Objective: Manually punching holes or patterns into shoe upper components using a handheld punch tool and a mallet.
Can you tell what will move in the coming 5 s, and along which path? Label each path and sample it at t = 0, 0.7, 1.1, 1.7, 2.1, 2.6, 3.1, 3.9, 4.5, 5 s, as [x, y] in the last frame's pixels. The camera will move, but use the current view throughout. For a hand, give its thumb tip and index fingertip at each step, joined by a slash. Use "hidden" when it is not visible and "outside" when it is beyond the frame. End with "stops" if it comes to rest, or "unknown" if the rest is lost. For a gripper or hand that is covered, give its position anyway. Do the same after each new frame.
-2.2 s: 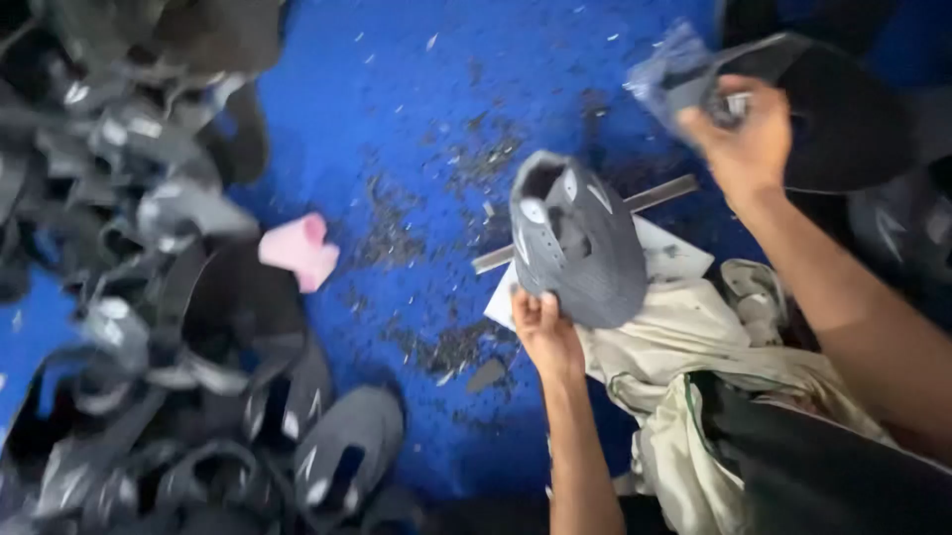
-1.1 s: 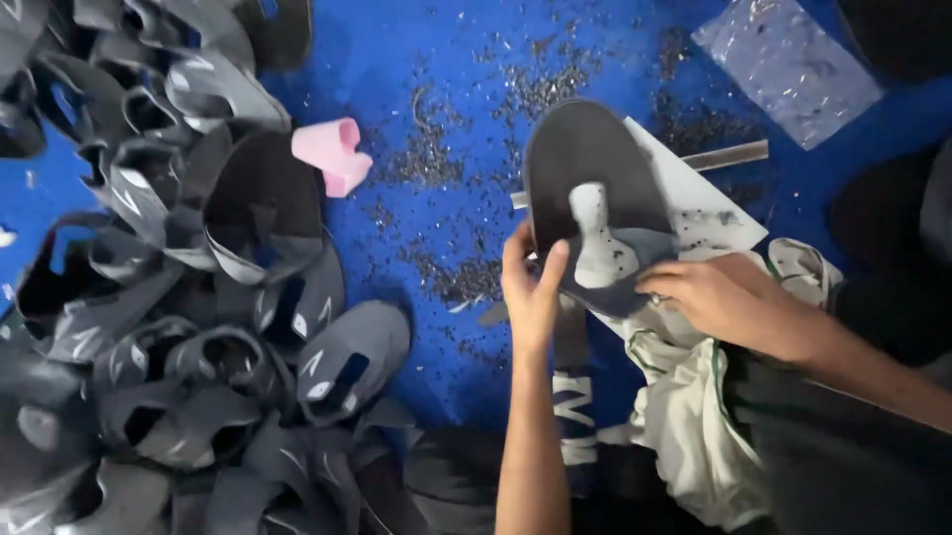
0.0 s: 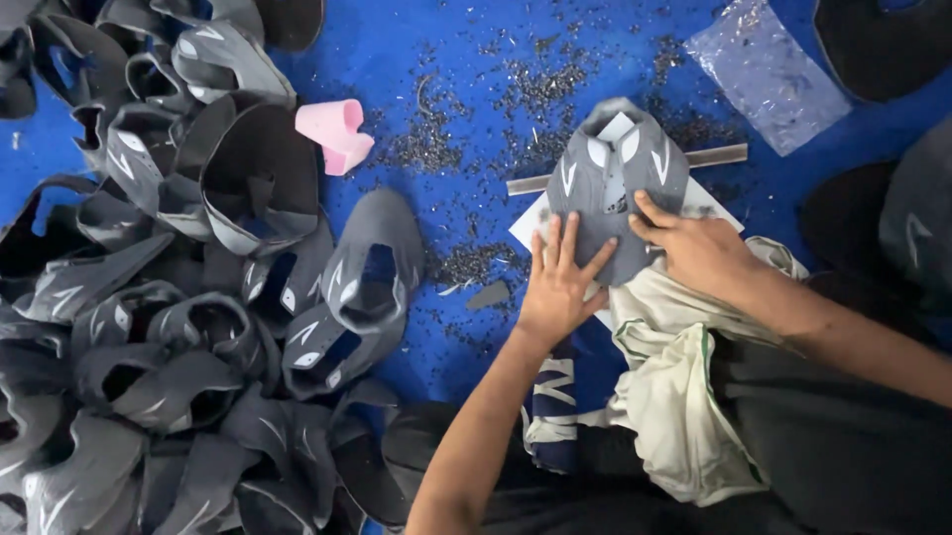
grey shoe upper: [616, 193] [625, 171] stops
thin metal hole punch: hidden [781, 153] [813, 152] [638, 168] [635, 189] [648, 159] [638, 185] [647, 134] [651, 113] [671, 98]
flat metal bar mallet with wrapped handle: [555, 386] [555, 386] [555, 386] [559, 375] [514, 385] [574, 305] [603, 276] [575, 288] [560, 298] [567, 288]
left hand: [606, 291]/[619, 240] [568, 204]/[544, 184] [567, 213]/[542, 192] [584, 404]/[545, 379] [598, 398]/[520, 336] [609, 339]/[581, 336] [627, 320]/[591, 304] [621, 309]/[571, 290] [607, 310]/[563, 299] [601, 319]/[573, 311]
right hand: [672, 252]/[634, 226] [750, 168]/[740, 158] [779, 155]/[774, 152] [629, 172]/[624, 177] [630, 196]/[614, 188] [649, 149]/[631, 161] [649, 200]/[624, 184] [642, 119]/[632, 132] [642, 104]/[637, 115] [687, 77]/[676, 92]

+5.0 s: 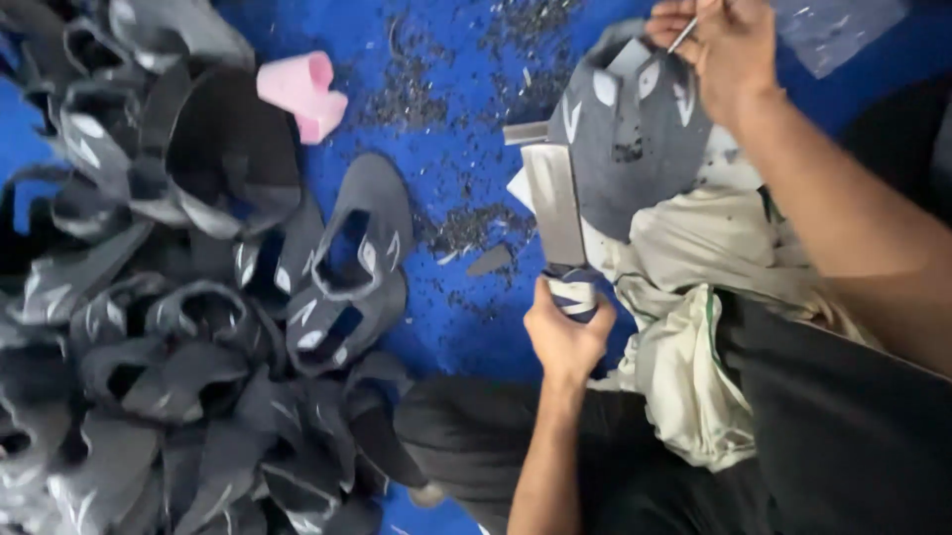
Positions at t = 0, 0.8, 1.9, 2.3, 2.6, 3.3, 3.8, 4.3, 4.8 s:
grey shoe upper: [629, 131] [629, 131] [629, 131] [629, 131] [629, 131] [629, 131] [154, 115] hidden hidden
grey shoe upper: hidden hidden hidden hidden hidden hidden outside [733, 157] [683, 11]
thin metal hole punch: [686, 33] [619, 107] [629, 68] [614, 86] [621, 53] [786, 18] outside [723, 143] [717, 125]
flat metal bar mallet with wrapped handle: [565, 265] [564, 266] [568, 256] [581, 235] [534, 296] [573, 363] stops
left hand: [603, 293]/[573, 284] [600, 291]/[569, 278] [606, 279]/[570, 273] [606, 268]/[576, 256] [591, 297]/[540, 282] [557, 329]/[528, 310] [469, 158]/[453, 143] [685, 298]/[608, 218] [610, 9]/outside
right hand: [706, 5]/[692, 25] [601, 125]/[593, 122] [612, 74]/[608, 81] [620, 94]/[596, 88] [617, 41]/[615, 57] [750, 39]/[742, 28] outside [680, 167]/[685, 122] outside

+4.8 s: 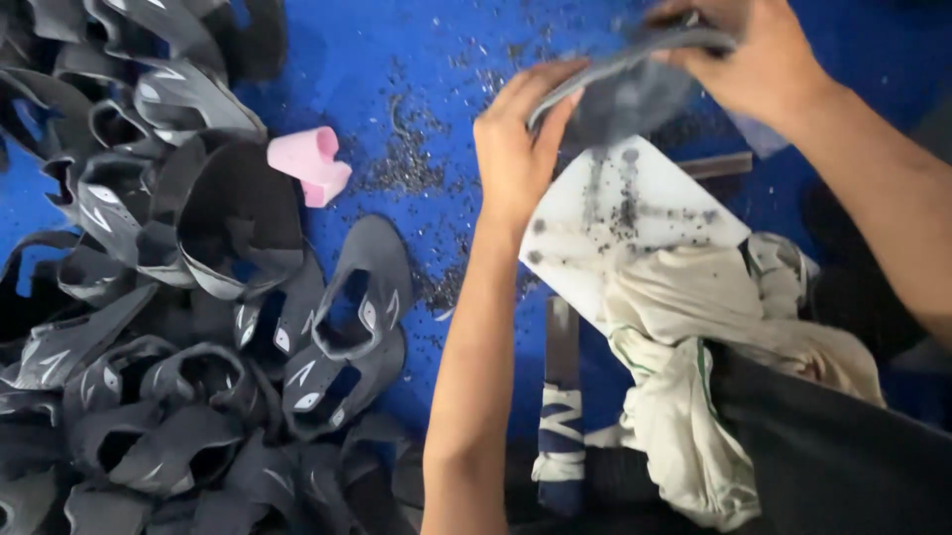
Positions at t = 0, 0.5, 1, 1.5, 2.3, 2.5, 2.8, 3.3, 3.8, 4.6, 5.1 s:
grey shoe upper: [628, 86] [606, 189] stops
thin metal hole punch: [682, 174] [677, 160] [672, 148] [620, 175] [624, 154] [623, 154] [636, 147] hidden hidden [652, 92] [590, 174]
flat metal bar mallet with wrapped handle: [561, 404] [561, 404] [561, 404] [558, 376] [526, 328] [484, 412] [572, 291] [596, 276] [599, 273] [549, 298] [485, 442]
left hand: [575, 83]/[571, 61] [587, 285]/[609, 234] [599, 341]/[577, 304] [596, 417]/[545, 368] [580, 347]/[550, 337] [577, 380]/[514, 359] [613, 322]/[579, 311] [626, 320]/[589, 305] [625, 311]/[591, 304] [589, 329]/[562, 321] [565, 393]/[515, 384]
right hand: [656, 63]/[657, 26] [680, 228]/[643, 184] [658, 163]/[646, 153] [610, 179]/[608, 184] [617, 154]/[609, 163] [613, 162]/[607, 165] [624, 150]/[620, 160] [630, 174]/[616, 168] [631, 177]/[606, 165] [664, 53]/[643, 68] [580, 179]/[576, 181]

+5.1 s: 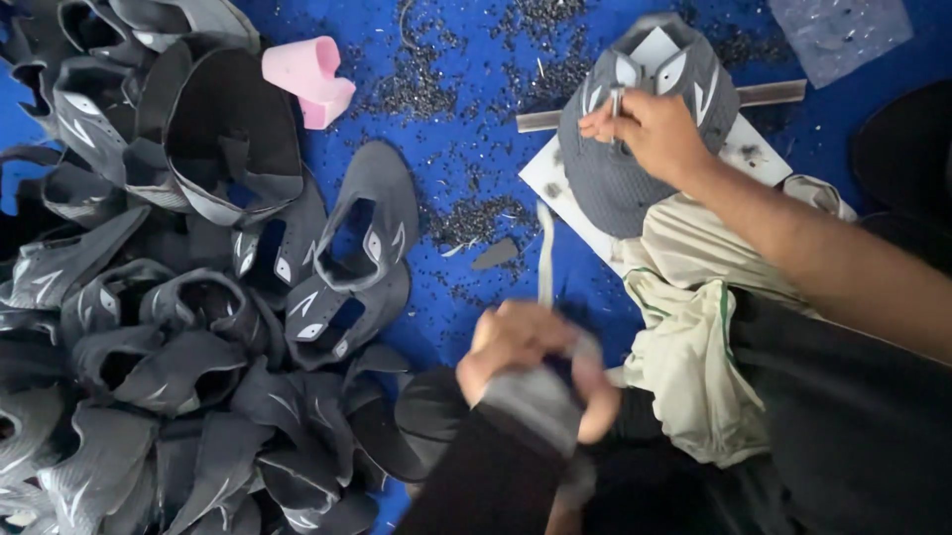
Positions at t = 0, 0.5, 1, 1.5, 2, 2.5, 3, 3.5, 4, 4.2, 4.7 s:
grey shoe upper: [640, 126] [640, 126] [640, 126] [640, 126] [640, 126] [640, 126] [673, 48] hidden hidden hidden hidden
grey shoe upper: hidden hidden hidden hidden hidden hidden hidden outside [675, 133] outside [639, 148]
thin metal hole punch: [616, 116] [624, 92] [624, 85] [626, 69] [641, 42] outside [778, 24] hidden hidden hidden hidden
flat metal bar mallet with wrapped handle: [513, 438] [519, 391] [514, 382] [521, 379] [528, 303] [571, 347] [575, 357] stops
left hand: [587, 366]/[532, 354] [593, 300]/[518, 305] [601, 284]/[564, 278] [600, 299]/[545, 293] [602, 307]/[565, 317] [601, 379]/[556, 370] [585, 63]/[553, 40] [612, 236]/[563, 193] [621, 120]/[609, 104] [579, 77]/[634, 10] [605, 243]/[636, 209]
right hand: [604, 121]/[599, 124] [611, 95]/[609, 103] [612, 84]/[609, 91] [616, 66]/[614, 79] [631, 34]/[628, 47] outside [751, 42]/[750, 21] outside [708, 134]/[697, 71] [739, 29]/outside [695, 223]/[658, 183]

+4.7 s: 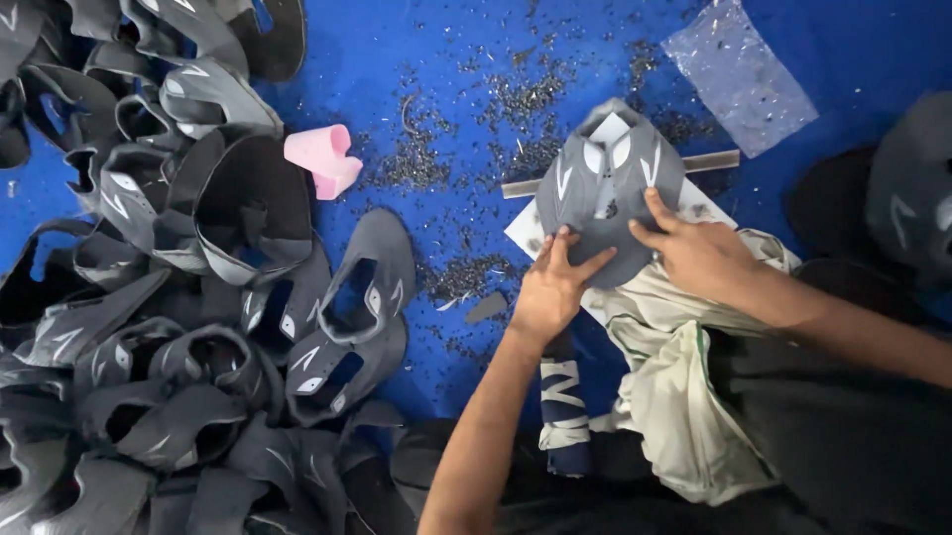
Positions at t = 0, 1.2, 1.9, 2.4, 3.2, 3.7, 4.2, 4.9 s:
thin metal hole punch: hidden [708, 289] [725, 299] [738, 308] [766, 177] [724, 182] [632, 163] [617, 195]
flat metal bar mallet with wrapped handle: [562, 386] [562, 386] [562, 386] [562, 386] [562, 386] [562, 386] [562, 361] [528, 417]
cream cloth with green trim: [684, 349] [687, 352] [680, 360] [705, 352] [671, 317] stops
left hand: [588, 280]/[613, 248] [680, 353]/[672, 327] [680, 337]/[670, 325] [705, 344]/[711, 320] [612, 293]/[602, 269] [560, 211]/[526, 190] [594, 393]/[536, 356] [592, 356]/[568, 345]
right hand: [669, 259]/[631, 224] [710, 308]/[700, 304] [682, 291]/[673, 299] [714, 331]/[708, 316] [729, 190]/[727, 179] [725, 184]/[718, 154] [625, 165]/[619, 169] [609, 207]/[595, 196]

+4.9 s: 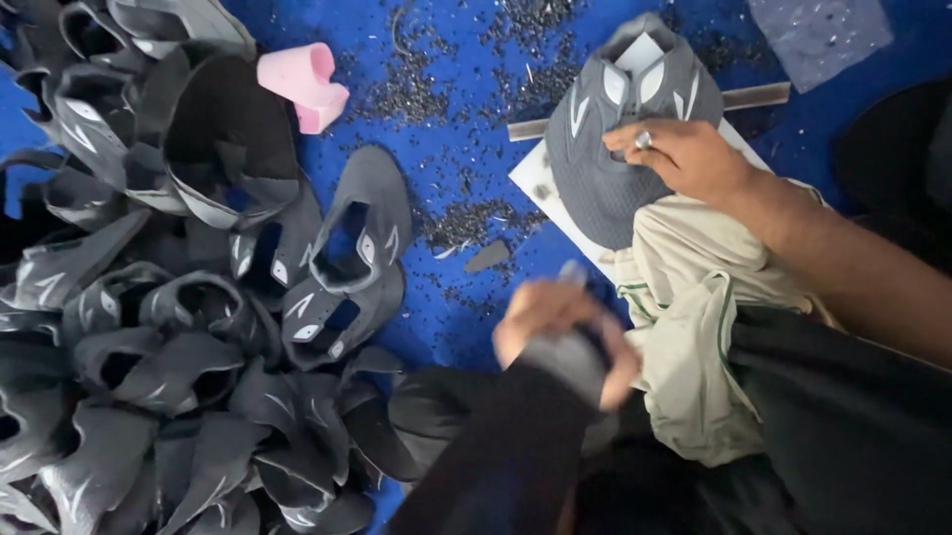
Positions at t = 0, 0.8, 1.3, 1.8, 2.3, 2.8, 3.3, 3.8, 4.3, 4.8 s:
thin metal hole punch: [643, 143] [640, 151] [649, 86] [651, 71] [658, 46] [684, 22] [607, 108] [615, 85] [612, 76] [628, 60]
flat metal bar mallet with wrapped handle: [535, 401] [561, 334] [523, 421] [506, 373] [568, 264] [589, 237] [492, 459] [539, 296] [537, 296] [569, 272]
left hand: [606, 329]/[580, 317] [621, 303]/[588, 279] [606, 334]/[552, 314] [611, 312]/[550, 292] [616, 283]/[579, 271] [618, 265]/[588, 248] [589, 383]/[487, 362] [600, 303]/[560, 297] [595, 300]/[549, 292] [610, 286]/[571, 279]
right hand: [631, 157]/[617, 143] [640, 141]/[621, 137] [638, 100]/[627, 106] [642, 72]/[632, 81] [649, 37]/[639, 49] [661, 20]/[658, 42] [596, 108]/[588, 116] [606, 82]/[599, 93] [604, 66]/[596, 75] [620, 43]/[615, 56]

